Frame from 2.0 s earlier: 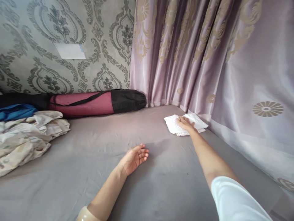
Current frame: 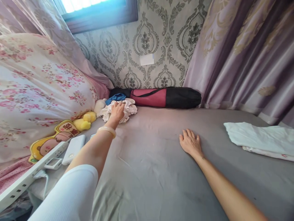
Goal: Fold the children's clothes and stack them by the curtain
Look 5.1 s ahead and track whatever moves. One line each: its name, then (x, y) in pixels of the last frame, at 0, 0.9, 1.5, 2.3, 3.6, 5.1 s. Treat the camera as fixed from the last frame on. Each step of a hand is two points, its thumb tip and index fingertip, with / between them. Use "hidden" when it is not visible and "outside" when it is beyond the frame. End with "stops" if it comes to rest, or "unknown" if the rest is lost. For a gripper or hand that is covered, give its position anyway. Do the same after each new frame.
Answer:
white printed baby shirt: (121, 109) (119, 100) (160, 110) (171, 120) (203, 131) (217, 150)
left hand: (122, 111)/(126, 107) (110, 76)/(111, 74) (146, 68)/(153, 68) (176, 98)/(176, 96) (178, 124)/(176, 123) (220, 192)/(216, 200)
right hand: (182, 136)/(184, 131) (182, 136)/(183, 131) (185, 134)/(184, 130) (198, 124)/(195, 129) (277, 112)/(276, 117) (207, 121)/(206, 123)

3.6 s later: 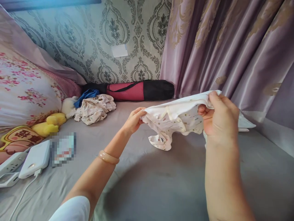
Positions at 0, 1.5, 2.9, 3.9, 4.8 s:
white printed baby shirt: (177, 118) (185, 132) (153, 138) (154, 141) (152, 138)
left hand: (148, 113)/(147, 113) (182, 163)/(179, 170) (128, 145)/(131, 136) (142, 122)/(143, 122) (134, 122)/(134, 123)
right hand: (211, 93)/(210, 97) (171, 107)/(171, 109) (184, 130)/(183, 130) (171, 122)/(170, 122) (171, 121)/(172, 124)

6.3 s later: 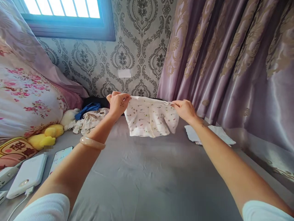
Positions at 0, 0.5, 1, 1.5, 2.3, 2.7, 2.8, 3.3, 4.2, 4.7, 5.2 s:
white printed baby shirt: (149, 117) (152, 113) (152, 123) (150, 120) (152, 122) (151, 122) (152, 119) (154, 130) (152, 117) (153, 128) (151, 146)
left hand: (132, 102)/(132, 102) (136, 106)/(135, 106) (135, 107)/(133, 107) (132, 102)/(131, 103) (132, 104)/(132, 105) (134, 107)/(133, 107) (133, 108)/(132, 109) (133, 117)/(132, 116) (132, 104)/(132, 103) (130, 106)/(129, 105) (127, 113)/(127, 113)
right hand: (170, 107)/(170, 107) (170, 112)/(170, 112) (171, 110)/(170, 110) (173, 108)/(172, 108) (174, 109)/(172, 110) (173, 111)/(171, 111) (176, 115)/(173, 115) (178, 124)/(175, 124) (173, 107)/(172, 106) (181, 112)/(179, 110) (187, 118)/(182, 118)

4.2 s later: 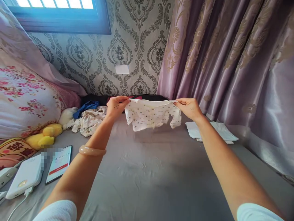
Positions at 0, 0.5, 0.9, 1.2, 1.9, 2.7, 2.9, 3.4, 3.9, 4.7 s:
white printed baby shirt: (151, 114) (152, 126) (150, 145) (151, 151) (150, 148) (149, 148) (149, 148) (147, 148) (147, 148) (150, 145)
left hand: (130, 102)/(129, 100) (127, 103)/(126, 102) (123, 111)/(123, 111) (132, 123)/(132, 124) (133, 127)/(135, 127) (126, 132)/(124, 136) (124, 138)/(121, 140) (121, 138)/(116, 140) (114, 132)/(112, 131) (169, 153)/(170, 152)
right hand: (173, 103)/(172, 102) (182, 109)/(179, 107) (187, 115)/(182, 115) (171, 124)/(171, 126) (165, 127)/(165, 128) (161, 131)/(159, 129) (153, 135)/(157, 129) (153, 136)/(158, 131) (153, 136)/(158, 131) (186, 151)/(187, 148)

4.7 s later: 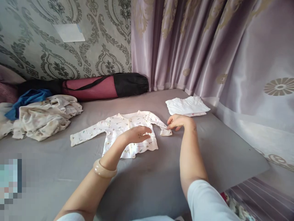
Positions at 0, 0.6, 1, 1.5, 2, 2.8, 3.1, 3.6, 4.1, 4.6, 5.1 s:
left hand: (149, 136)/(151, 134) (151, 127)/(151, 130) (131, 114)/(132, 117) (129, 118)/(126, 118) (121, 116)/(121, 117) (120, 118)/(119, 116) (121, 117)/(119, 115) (119, 120)/(123, 117) (119, 121)/(120, 120) (127, 118)/(126, 111) (132, 120)/(129, 111)
right hand: (167, 130)/(168, 127) (170, 118)/(167, 116) (157, 109)/(154, 104) (154, 113)/(149, 112) (148, 119)/(144, 114) (146, 112)/(143, 113) (146, 112)/(144, 111) (136, 121)/(141, 114) (138, 121)/(142, 114) (136, 118)/(137, 109) (138, 118)/(139, 109)

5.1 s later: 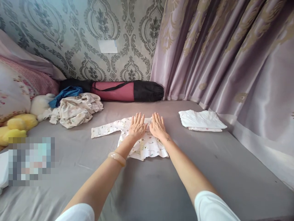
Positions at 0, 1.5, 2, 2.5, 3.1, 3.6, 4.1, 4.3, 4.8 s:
left hand: (146, 124)/(143, 116) (96, 130)/(91, 134) (97, 132)/(95, 133) (97, 123)/(95, 124) (124, 115)/(124, 113) (140, 129)/(144, 121) (129, 130)/(129, 122) (130, 130)/(131, 124) (131, 131)/(131, 127)
right hand: (152, 123)/(153, 115) (127, 120)/(130, 112) (122, 124)/(127, 118) (131, 113)/(132, 112) (143, 114)/(137, 119) (137, 118)/(135, 121) (146, 124)/(143, 121) (148, 122)/(146, 122) (152, 125)/(151, 125)

